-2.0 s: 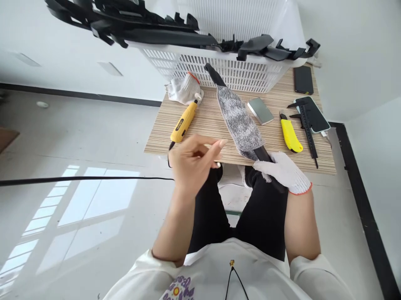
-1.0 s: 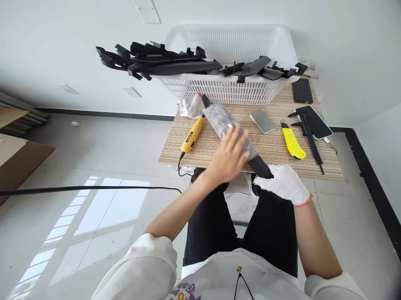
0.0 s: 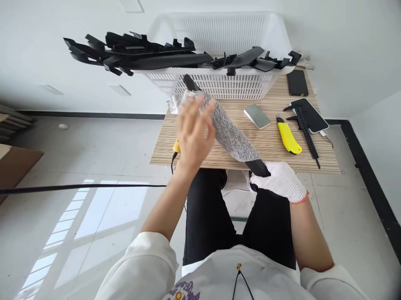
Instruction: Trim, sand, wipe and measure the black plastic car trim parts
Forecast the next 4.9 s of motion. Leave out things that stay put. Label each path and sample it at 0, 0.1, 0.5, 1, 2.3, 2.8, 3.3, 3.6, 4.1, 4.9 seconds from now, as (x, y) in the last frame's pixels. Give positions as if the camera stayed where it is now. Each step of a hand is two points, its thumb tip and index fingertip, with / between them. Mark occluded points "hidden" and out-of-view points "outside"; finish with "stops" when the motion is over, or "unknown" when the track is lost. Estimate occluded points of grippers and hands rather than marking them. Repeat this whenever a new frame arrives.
long black plastic trim piece: (227, 133) (229, 134) (227, 146) (220, 163) (224, 167) (219, 152) (218, 152) (220, 159) stops
gray cloth: (226, 132) (228, 132) (218, 135) (194, 149) (210, 161) (235, 174) (245, 182) (226, 168) (190, 144) (204, 144)
left hand: (215, 124)/(217, 104) (235, 146)/(244, 133) (206, 113)/(206, 113) (154, 108)/(151, 129) (200, 143)/(197, 107) (221, 156)/(228, 127) (229, 161)/(240, 139) (185, 134)/(188, 104) (205, 144)/(205, 117) (205, 137)/(172, 103)
right hand: (252, 177)/(263, 180) (251, 177)/(262, 180) (250, 180)/(261, 181) (268, 190)/(281, 188) (259, 198)/(277, 200) (255, 196)/(274, 198) (252, 197)/(271, 196) (253, 197)/(267, 197) (261, 204)/(276, 203) (249, 198)/(264, 196)

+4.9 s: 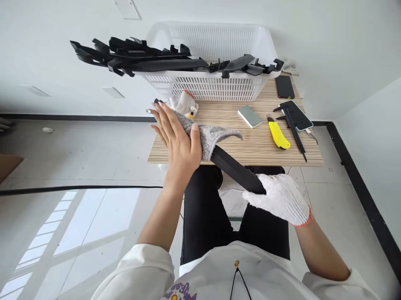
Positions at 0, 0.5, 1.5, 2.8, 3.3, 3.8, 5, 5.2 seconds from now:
long black plastic trim piece: (216, 155) (217, 151) (225, 112) (206, 135) (230, 139) (213, 147) (204, 144) (209, 145)
gray cloth: (202, 137) (204, 126) (242, 135) (227, 121) (235, 117) (256, 141) (249, 140) (248, 136)
yellow utility knife: (278, 134) (278, 134) (278, 134) (278, 134) (278, 127) (263, 115) stops
left hand: (202, 132)/(174, 100) (210, 140)/(207, 115) (218, 151)/(222, 166) (256, 148)/(252, 133) (248, 144)/(246, 136) (226, 138)/(224, 147) (213, 135)/(207, 140) (220, 135)/(212, 141)
right hand: (245, 189)/(259, 187) (246, 188)/(257, 186) (254, 170)/(264, 168) (239, 118)/(232, 105) (252, 116)/(247, 105) (247, 161)/(245, 144) (244, 153)/(247, 143) (238, 152)/(242, 143)

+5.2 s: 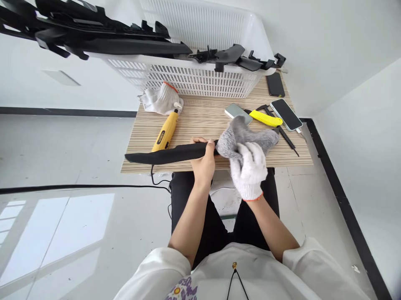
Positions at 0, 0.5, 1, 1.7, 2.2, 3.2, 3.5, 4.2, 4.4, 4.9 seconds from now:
gray cloth: (244, 138) (246, 145) (257, 144) (244, 140) (260, 141) (273, 137) (275, 133) (265, 142) (274, 141) (271, 141)
left hand: (213, 139)/(204, 145) (210, 142)/(204, 144) (209, 141)/(202, 145) (206, 139)/(197, 144) (207, 137)/(198, 142) (205, 139)/(194, 143) (207, 140)/(197, 144) (210, 139)/(200, 145) (215, 140)/(204, 146) (216, 138)/(205, 146)
right hand: (233, 156)/(237, 145) (235, 159)/(243, 141) (245, 166)/(255, 148) (229, 163)/(237, 146) (245, 158)/(256, 143) (256, 143)/(277, 132) (266, 136)/(276, 129) (234, 158)/(261, 142) (246, 152)/(272, 141) (251, 154)/(270, 143)

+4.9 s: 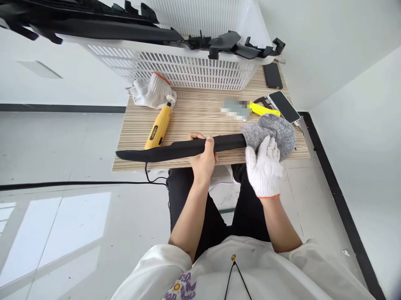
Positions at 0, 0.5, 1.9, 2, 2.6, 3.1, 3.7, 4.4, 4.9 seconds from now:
gray cloth: (269, 135) (278, 134) (249, 137) (237, 140) (240, 131) (239, 133) (223, 133) (220, 133) (231, 132)
gray-green sanding block: (236, 108) (236, 108) (233, 111) (231, 112) (216, 101) stops
right hand: (248, 149)/(268, 137) (260, 146)/(273, 135) (234, 156)/(242, 138) (215, 161)/(219, 141) (232, 134)/(234, 144) (261, 148)/(244, 140) (233, 155)/(225, 152) (226, 158)/(217, 152) (231, 159)/(225, 150)

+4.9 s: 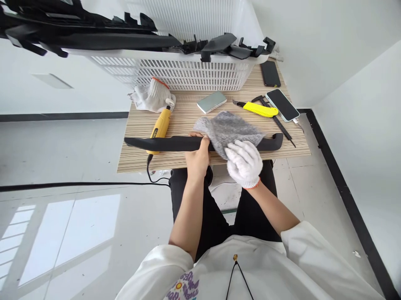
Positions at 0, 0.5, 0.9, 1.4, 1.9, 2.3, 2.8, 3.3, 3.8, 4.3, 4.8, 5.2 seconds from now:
gray cloth: (228, 132) (246, 133) (220, 132) (223, 131) (238, 131) (234, 131) (220, 129) (220, 129) (227, 125) (235, 123) (197, 131) (200, 130)
left hand: (209, 134)/(201, 140) (210, 134)/(201, 140) (206, 134)/(202, 140) (208, 134)/(201, 140) (210, 134)/(201, 141) (207, 134)/(198, 141) (201, 131)/(200, 140) (204, 133)/(198, 142) (204, 133)/(199, 140) (205, 134)/(200, 138) (180, 133)/(202, 137) (183, 132)/(204, 137)
right hand: (229, 158)/(222, 150) (248, 155)/(242, 148) (218, 159)/(212, 151) (219, 159)/(212, 145) (230, 157)/(228, 143) (228, 157)/(226, 142) (215, 157)/(210, 142) (211, 161)/(206, 144) (216, 155)/(215, 136) (225, 147)/(226, 126) (194, 153)/(184, 145) (200, 153)/(189, 144)

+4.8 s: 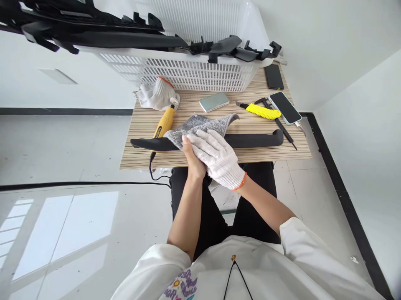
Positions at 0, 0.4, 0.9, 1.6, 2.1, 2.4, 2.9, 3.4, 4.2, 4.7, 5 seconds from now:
gray cloth: (200, 130) (204, 129) (241, 128) (225, 128) (203, 129) (231, 129) (249, 130) (207, 132) (262, 127) (266, 125) (231, 135)
left hand: (186, 132)/(206, 136) (188, 131)/(208, 136) (194, 127)/(201, 140) (191, 130)/(200, 139) (187, 131)/(203, 130) (180, 129)/(200, 138) (184, 129)/(200, 138) (187, 132)/(199, 133) (185, 130)/(199, 139) (190, 130)/(200, 140) (187, 132)/(201, 139)
right hand: (197, 152)/(188, 144) (203, 152)/(193, 143) (253, 151)/(242, 144) (227, 151)/(215, 142) (211, 153)/(198, 143) (242, 150)/(230, 142) (254, 150)/(245, 143) (208, 156)/(197, 149) (266, 146)/(265, 128) (239, 149)/(260, 130) (210, 165)/(210, 142)

